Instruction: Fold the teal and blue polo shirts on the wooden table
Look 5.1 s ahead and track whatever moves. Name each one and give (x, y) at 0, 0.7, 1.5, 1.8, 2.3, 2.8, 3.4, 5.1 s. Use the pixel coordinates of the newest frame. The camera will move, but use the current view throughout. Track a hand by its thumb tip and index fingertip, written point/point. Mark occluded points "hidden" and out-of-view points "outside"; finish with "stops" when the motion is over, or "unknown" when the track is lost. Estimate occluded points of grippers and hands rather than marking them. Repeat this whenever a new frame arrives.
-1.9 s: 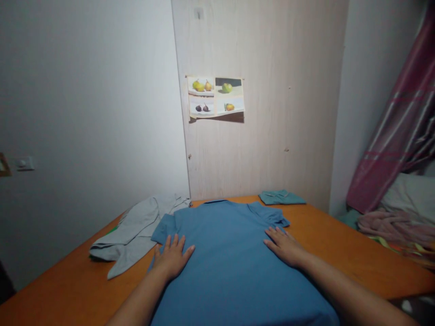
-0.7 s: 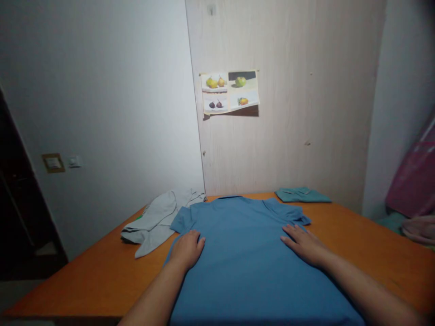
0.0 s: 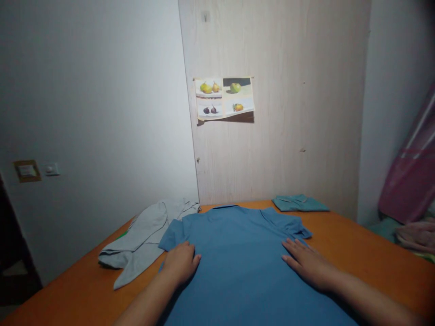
blue polo shirt: (241, 263) (241, 263) (244, 259) (245, 260) (236, 255) (236, 259) (236, 255) (234, 259)
left hand: (200, 255)/(195, 256) (234, 226)/(231, 218) (235, 226)/(232, 218) (235, 227)/(232, 219) (209, 209)/(208, 202) (214, 221)/(217, 215) (213, 211)/(214, 205) (211, 206)/(210, 206)
right hand: (283, 258)/(283, 244) (271, 237)/(273, 236) (234, 205)/(234, 206) (236, 209)/(237, 209) (237, 213)/(237, 213) (241, 218)/(240, 217) (237, 206)/(239, 207) (225, 214)/(223, 214)

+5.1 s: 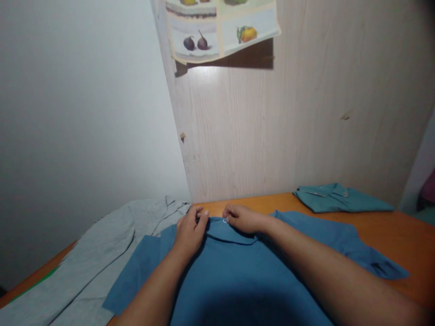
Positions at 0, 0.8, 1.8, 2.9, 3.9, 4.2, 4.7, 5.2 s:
blue polo shirt: (241, 276) (239, 274) (241, 268) (235, 270) (241, 270) (248, 271) stops
left hand: (204, 212)/(203, 209) (202, 232)/(201, 215) (210, 225)/(211, 216) (183, 222)/(183, 222) (202, 220)/(204, 219) (235, 242)/(239, 227) (239, 244)/(239, 235) (239, 245)/(239, 233)
right hand: (228, 221)/(224, 220) (257, 242)/(236, 219) (250, 197)/(248, 198) (224, 226)/(229, 212) (238, 198)/(235, 204) (240, 202)/(239, 208) (244, 200)/(243, 204) (236, 208)/(237, 203)

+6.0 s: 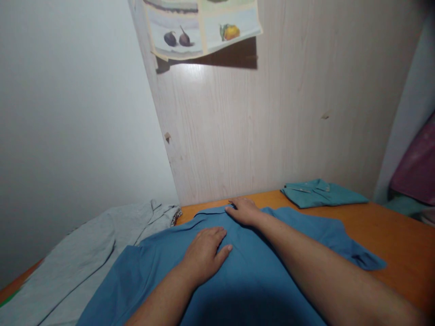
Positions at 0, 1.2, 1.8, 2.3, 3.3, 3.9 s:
right hand: (227, 209)/(229, 202) (231, 203)/(233, 202) (223, 217)/(220, 212) unknown

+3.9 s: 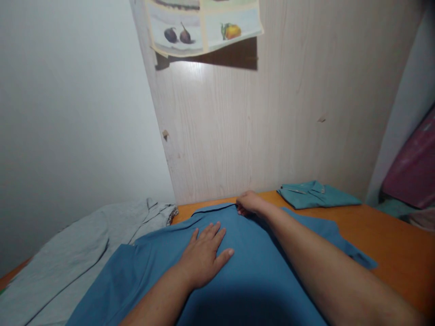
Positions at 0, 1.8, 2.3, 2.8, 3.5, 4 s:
blue polo shirt: (238, 269) (233, 270) stops
left hand: (233, 252)/(227, 231) (213, 240)/(211, 233) (192, 238)/(193, 245) (189, 230)/(189, 236) (160, 229)/(160, 229) (215, 237)/(214, 223)
right hand: (235, 202)/(236, 206) (210, 212)/(207, 217) stops

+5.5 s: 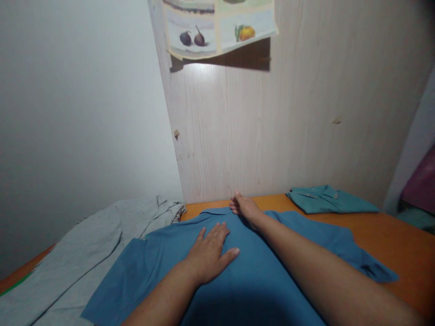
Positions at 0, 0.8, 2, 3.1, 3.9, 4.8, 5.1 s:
right hand: (235, 192)/(229, 202) (234, 193)/(230, 204) (254, 193)/(253, 198) (267, 203)/(269, 208) (267, 205)/(269, 203) (237, 198)/(235, 200) (226, 220)/(226, 209)

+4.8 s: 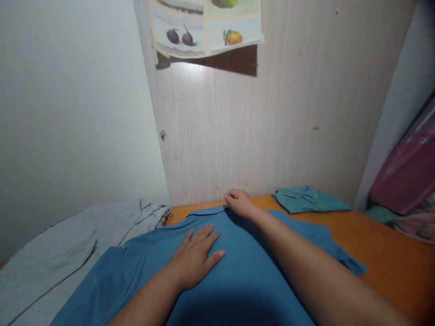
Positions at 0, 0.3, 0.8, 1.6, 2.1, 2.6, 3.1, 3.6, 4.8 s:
right hand: (225, 200)/(223, 202) (214, 223)/(214, 212) (212, 220)/(213, 208) (206, 229)/(209, 215) (205, 231)/(209, 215) (206, 231)/(209, 215) (212, 224)/(216, 210) unknown

